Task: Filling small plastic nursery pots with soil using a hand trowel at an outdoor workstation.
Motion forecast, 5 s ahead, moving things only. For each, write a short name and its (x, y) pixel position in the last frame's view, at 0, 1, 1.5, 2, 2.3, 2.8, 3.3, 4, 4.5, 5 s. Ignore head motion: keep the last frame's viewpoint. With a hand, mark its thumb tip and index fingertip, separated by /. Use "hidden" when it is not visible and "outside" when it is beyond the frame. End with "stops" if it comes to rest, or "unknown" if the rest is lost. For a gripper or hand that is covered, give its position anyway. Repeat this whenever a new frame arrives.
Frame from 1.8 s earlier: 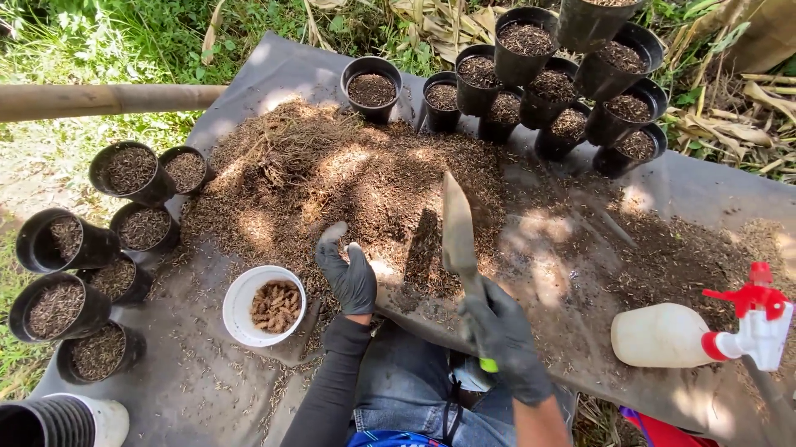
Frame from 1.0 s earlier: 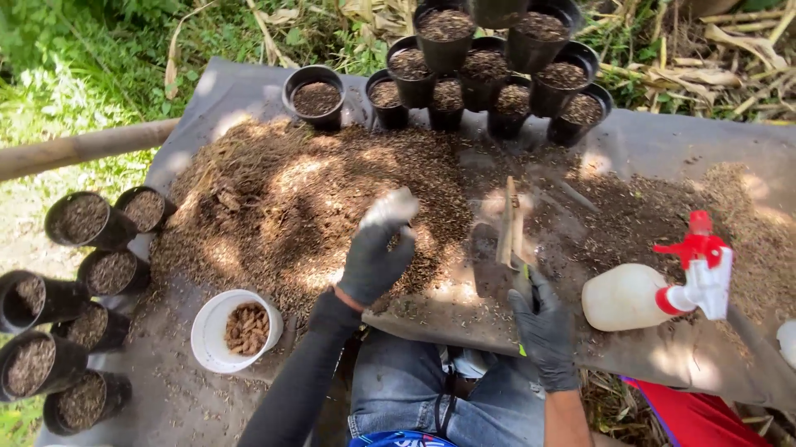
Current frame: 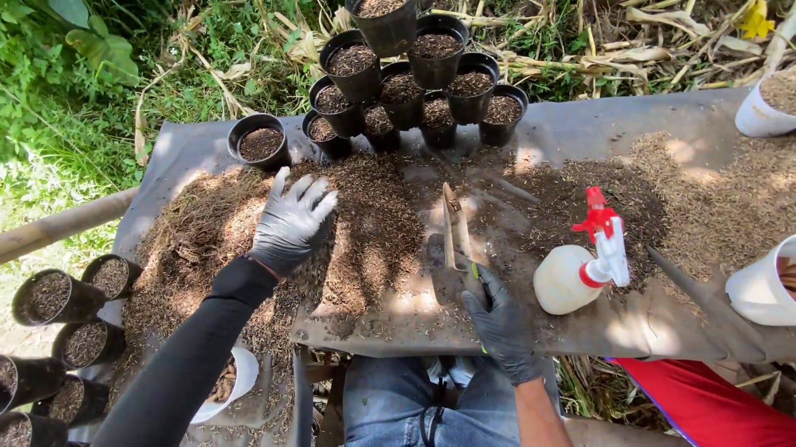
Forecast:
hand trowel with green and grey handle: (463, 257) (464, 257) (467, 256) (465, 257) (463, 256) (464, 259) (430, 258) (427, 260) (420, 264) (431, 260)
black plastic nursery pot: outside outside outside outside outside outside outside outside outside (234, 406)
left hand: (327, 220)/(337, 196) (358, 218)/(340, 182) (341, 241)/(351, 208) (379, 238)/(384, 224) (346, 210)/(333, 186) (199, 228)/(196, 199) (143, 350)/(130, 330) outside outside (263, 446)/(207, 365)
right hand: (464, 294)/(480, 264) (465, 292)/(480, 264) (471, 291)/(483, 264) (462, 295)/(476, 266) (461, 295)/(475, 266) (465, 290)/(466, 265) (444, 287)/(448, 268) (428, 273)/(434, 288) (425, 281)/(431, 290) (448, 297)/(445, 271)

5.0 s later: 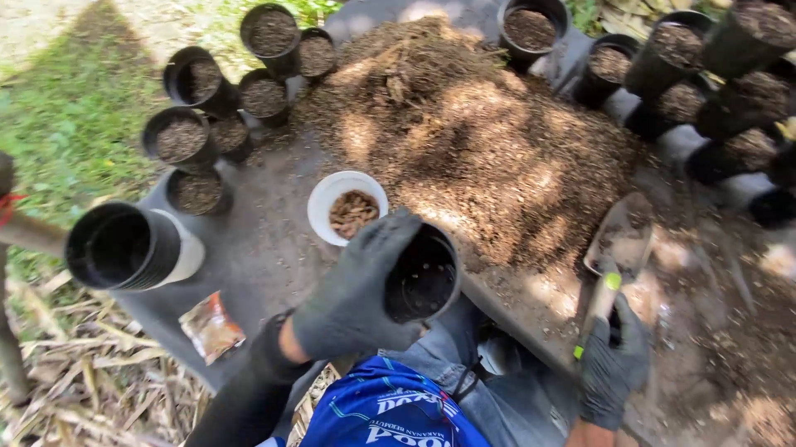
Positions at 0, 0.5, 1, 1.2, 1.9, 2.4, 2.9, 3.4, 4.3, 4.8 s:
hand trowel with green and grey handle: (612, 273) (614, 270) (618, 268) (615, 269) (585, 274) (599, 283) (607, 275) (629, 278) (583, 268) (669, 317)
black plastic nursery pot: (418, 273) (489, 256) (497, 240) (491, 241) (490, 243) (469, 232) (481, 235) (484, 241) stops
left hand: (416, 323)/(423, 222) (501, 304)/(499, 213) (523, 298)/(495, 194) (480, 259)/(440, 188) (456, 227)/(472, 202) (428, 221)/(462, 195) (459, 220)/(469, 194) (454, 225)/(466, 201) (445, 231)/(469, 199) (451, 233)/(472, 203)
right hand: (600, 317)/(615, 293) (604, 312)/(622, 291) (598, 308)/(629, 284) (595, 296)/(630, 269) (570, 280)/(592, 267) (652, 313)/(629, 322) (628, 278)/(592, 264) (662, 293)/(654, 271) (590, 265)/(594, 255) (690, 314)/(682, 307)

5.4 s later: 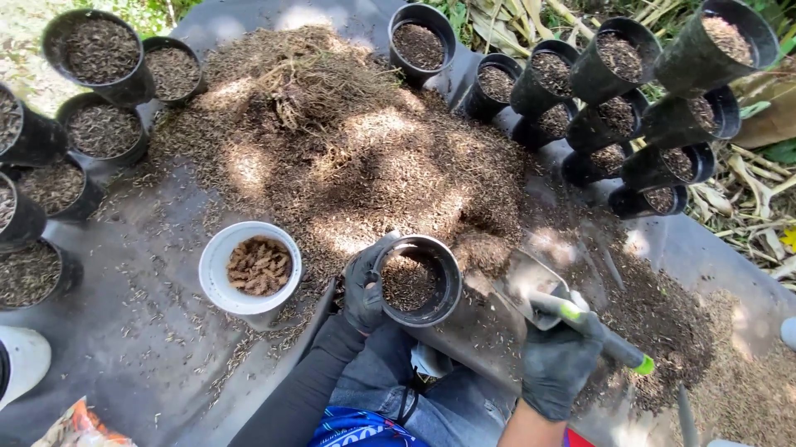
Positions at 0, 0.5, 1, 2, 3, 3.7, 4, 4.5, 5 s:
hand trowel with green and grey handle: (563, 309) (519, 324) (593, 326) (535, 309) (503, 311) (537, 291) (549, 307) (512, 318) (466, 306)
left hand: (394, 278)/(391, 238) (375, 285)/(391, 238) (381, 282)/(391, 239) (374, 286)/(389, 238) stops
right hand: (579, 313)/(572, 296) (539, 330)/(542, 318) (612, 330)/(615, 324) (570, 314)/(563, 301) (517, 310)/(512, 300) (566, 299)/(540, 287) (582, 311)/(573, 301) (519, 316)/(530, 307) (476, 303)/(473, 295)

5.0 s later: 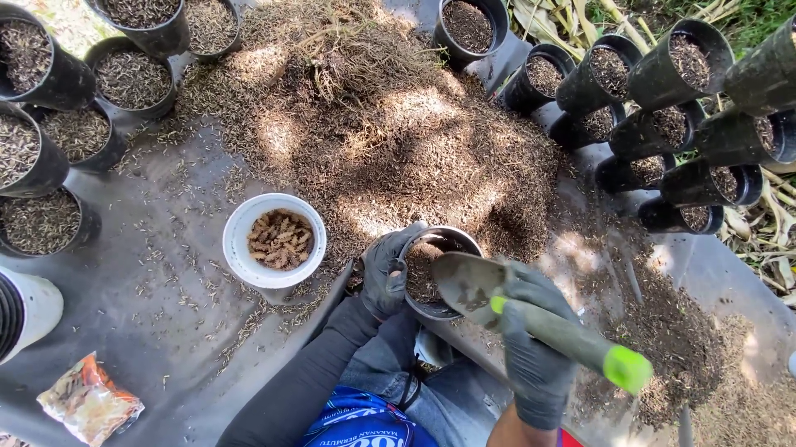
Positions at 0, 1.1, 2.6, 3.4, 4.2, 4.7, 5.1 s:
hand trowel with green and grey handle: (501, 305) (570, 309) (559, 291) (535, 316) (594, 320) (559, 291) (565, 307)
right hand: (512, 304)/(510, 295) (608, 318)/(598, 308) (580, 293)/(575, 284) (541, 312)/(547, 308) (617, 329)/(622, 322) (581, 285)/(574, 285) (606, 316)/(602, 305)

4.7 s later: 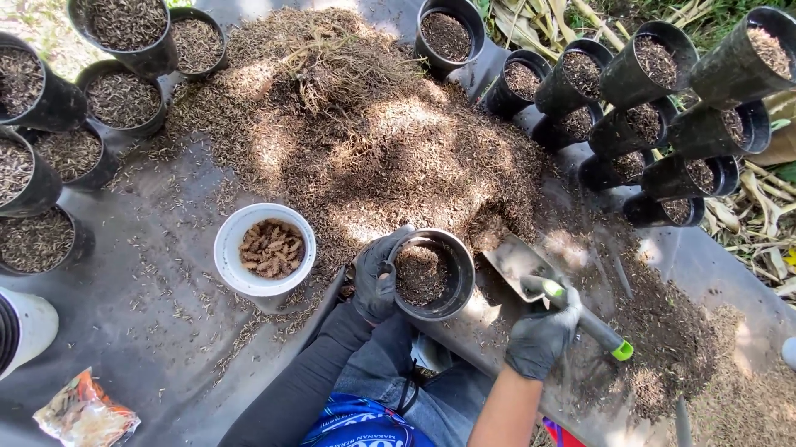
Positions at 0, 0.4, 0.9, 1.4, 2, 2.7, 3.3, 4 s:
hand trowel with green and grey handle: (547, 288) (552, 302) (476, 302) (573, 298) (498, 291) stops
left hand: (389, 274)/(405, 232) (386, 278)/(405, 231) (386, 275)/(403, 231) (407, 268)/(409, 232) (367, 255)/(400, 239) (341, 264)/(368, 254) (385, 269)/(402, 239) (387, 274)/(403, 239)
right hand: (567, 281)/(561, 281) (590, 309)/(586, 299) (482, 292)/(482, 292) (603, 313)/(597, 299) (407, 297)/(392, 279) (274, 275)/(276, 258) (348, 243)/(331, 233) (425, 280)/(427, 288)

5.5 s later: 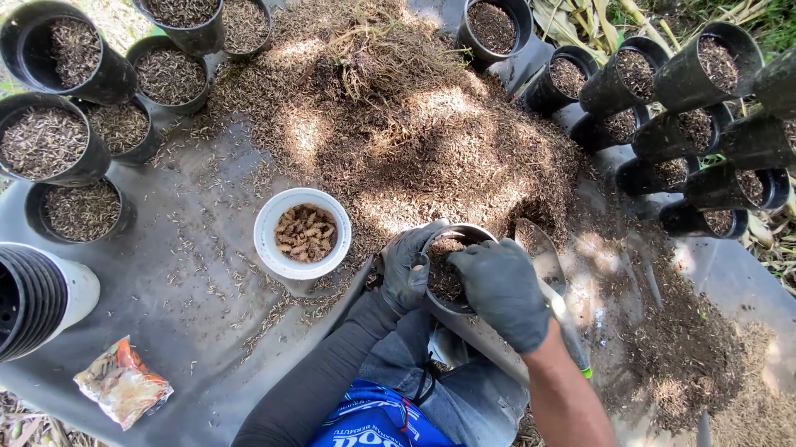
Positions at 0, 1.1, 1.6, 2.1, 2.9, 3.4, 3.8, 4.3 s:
hand trowel with green and grey handle: (553, 298) (598, 292) (586, 290) (574, 294) (565, 293) (586, 299) (565, 298) (571, 294)
left hand: (439, 259)/(439, 224) (429, 260)/(439, 222) (425, 270)/(440, 224) (429, 266)/(438, 226) (427, 265)/(437, 226) (430, 266)/(437, 225) (439, 261)/(436, 227) (432, 263)/(438, 226)
right hand: (462, 264)/(460, 269) (596, 301)/(602, 284) (583, 305)/(600, 287) (577, 308)/(582, 279) (577, 302)/(574, 279) (605, 314)/(602, 291) (581, 307)/(579, 279) (585, 299)/(577, 282)

